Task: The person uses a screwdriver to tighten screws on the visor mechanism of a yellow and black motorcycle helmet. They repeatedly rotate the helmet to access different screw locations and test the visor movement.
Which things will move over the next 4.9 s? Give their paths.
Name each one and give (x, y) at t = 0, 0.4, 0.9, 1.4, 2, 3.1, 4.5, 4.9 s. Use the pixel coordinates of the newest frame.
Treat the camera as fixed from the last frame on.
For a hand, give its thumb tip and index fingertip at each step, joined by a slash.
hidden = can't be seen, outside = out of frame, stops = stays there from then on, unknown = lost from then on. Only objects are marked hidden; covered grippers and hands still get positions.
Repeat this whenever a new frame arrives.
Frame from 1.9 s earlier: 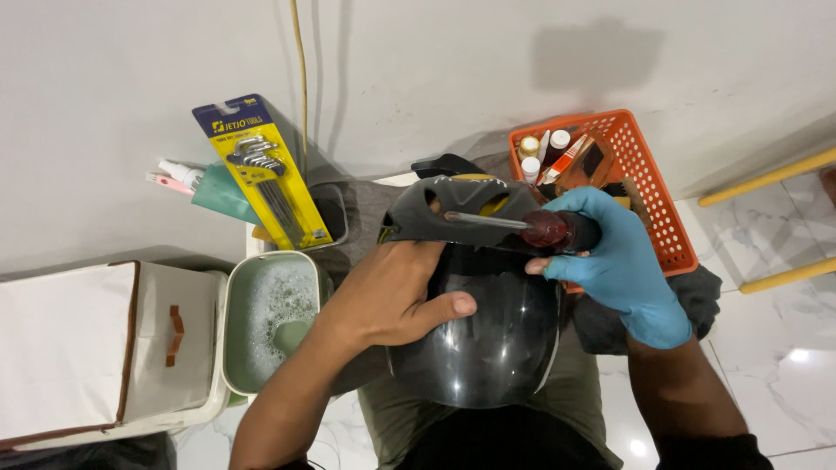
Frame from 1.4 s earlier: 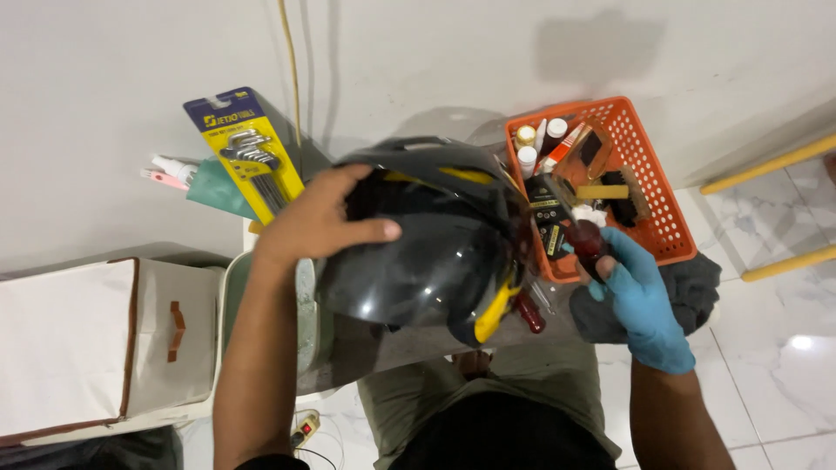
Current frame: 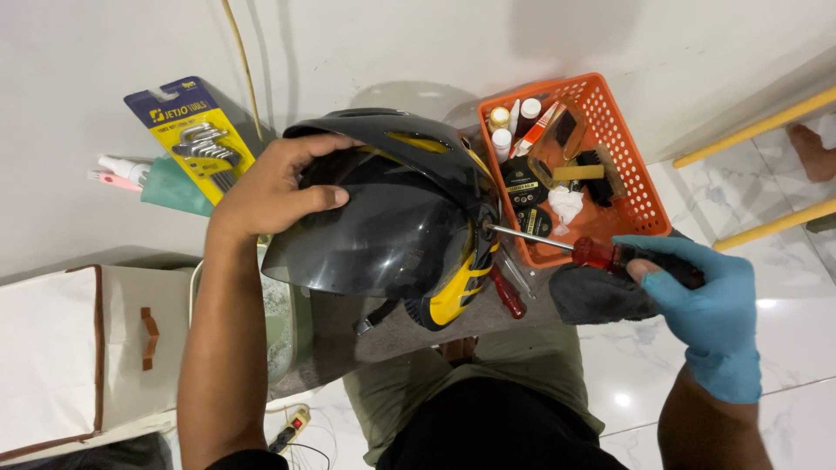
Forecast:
yellow and black motorcycle helmet with visor: (389, 215) (392, 212) (396, 205) (390, 200) (380, 190) (380, 191) (411, 197) (410, 203)
screwdriver with red and black handle: (598, 255) (603, 233) (611, 178) (603, 174) (573, 156) (583, 158) (572, 210) (572, 210)
left hand: (345, 191)/(362, 145) (351, 187)/(370, 139) (368, 179)/(379, 132) (352, 171)/(368, 126) (316, 155)/(342, 115) (323, 154)/(346, 114) (394, 245)/(397, 186) (353, 148)/(327, 139)
right hand: (635, 264)/(630, 241) (645, 213)/(680, 261) (651, 149)/(663, 183) (648, 194)/(645, 150) (613, 166)/(605, 114) (636, 168)/(637, 104) (484, 242)/(516, 245) (496, 246)/(527, 255)

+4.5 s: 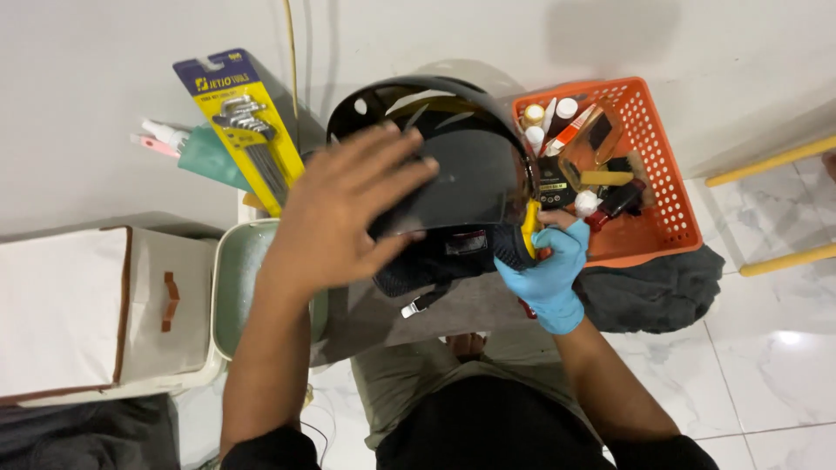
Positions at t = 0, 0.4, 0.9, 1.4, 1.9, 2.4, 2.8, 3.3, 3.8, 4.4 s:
yellow and black motorcycle helmet with visor: (441, 183) (440, 188) (453, 173) (456, 171) (450, 175) (444, 178) (445, 177) (447, 180) (432, 182) (435, 182)
left hand: (422, 226)/(433, 166) (395, 125)/(370, 113) (440, 258)/(440, 198) (358, 247)/(343, 122) (350, 249)/(351, 116) (363, 216)/(371, 143) (387, 187)/(364, 137) (391, 190)/(364, 145) (383, 199)/(363, 153) (383, 195)/(369, 151)
right hand: (508, 238)/(541, 242) (520, 243)/(551, 254) (532, 221)/(564, 216) (534, 205)/(574, 199) (525, 201)/(559, 167) (485, 215)/(481, 197) (489, 214)/(492, 214) (484, 222)/(486, 216) (439, 189)/(452, 219) (448, 207)/(471, 245)

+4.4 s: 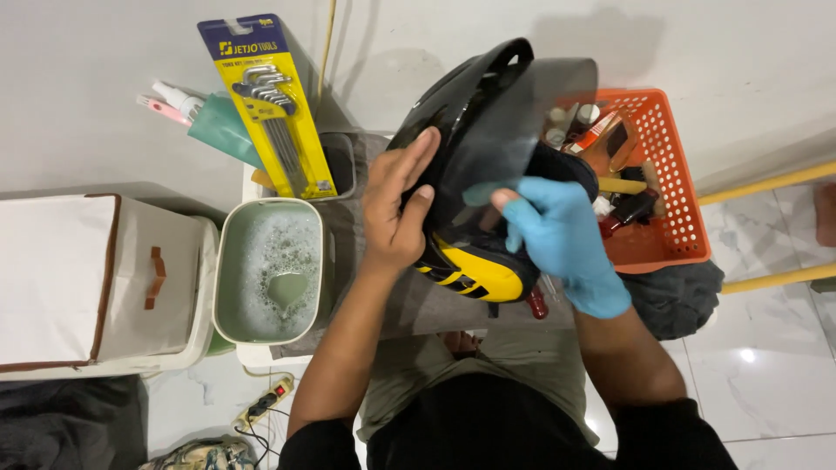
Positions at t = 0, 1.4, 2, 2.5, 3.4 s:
yellow and black motorcycle helmet with visor: (481, 170) (501, 171) (472, 186) (472, 183) (455, 219)
left hand: (427, 179)/(421, 131) (428, 190)/(405, 149) (405, 274)/(357, 191) (397, 266)/(358, 187) (423, 280)/(376, 207)
right hand: (488, 197)/(506, 238) (461, 274)/(465, 217) (414, 305)/(416, 242) (414, 303)/(414, 240) (489, 146)/(477, 135)

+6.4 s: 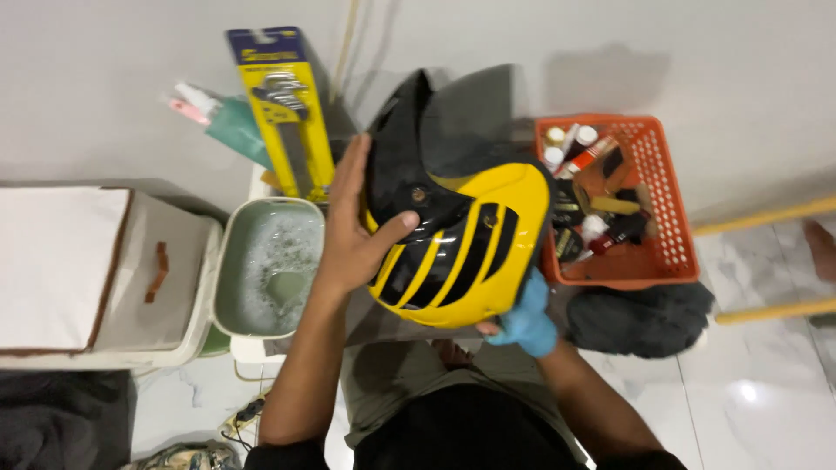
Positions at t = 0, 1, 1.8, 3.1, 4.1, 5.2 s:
yellow and black motorcycle helmet with visor: (455, 206) (476, 201) (463, 205) stops
screwdriver with red and black handle: (604, 243) (606, 241) (550, 173) (505, 157) (496, 144) (491, 151)
left hand: (411, 211)/(363, 134) (465, 213)/(451, 182) (465, 211)/(465, 192) stops
right hand: (513, 258)/(477, 263) (616, 207)/(652, 205) (585, 175)/(620, 116) (487, 127)/(568, 126) (500, 137)/(513, 120) (491, 136)/(516, 114)

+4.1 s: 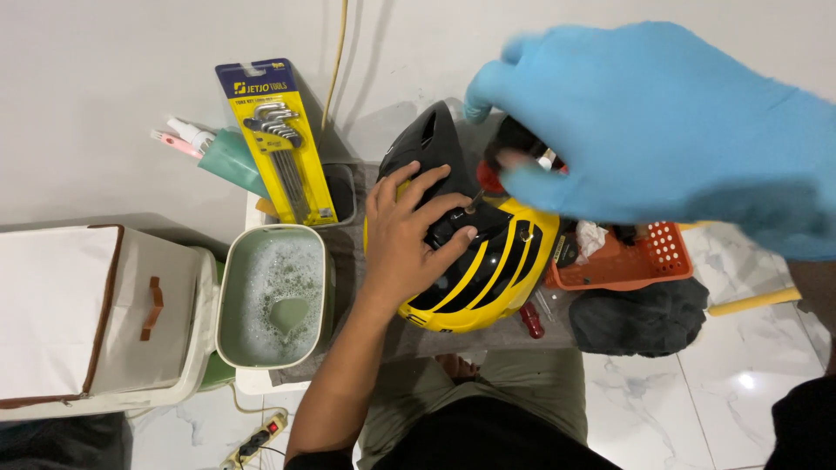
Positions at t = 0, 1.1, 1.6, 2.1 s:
screwdriver with red and black handle: (503, 163) (495, 169) (491, 176) (491, 175)
right hand: (504, 155)/(513, 138) (494, 154)/(516, 133) (479, 181)/(520, 132) (489, 161)/(525, 124)

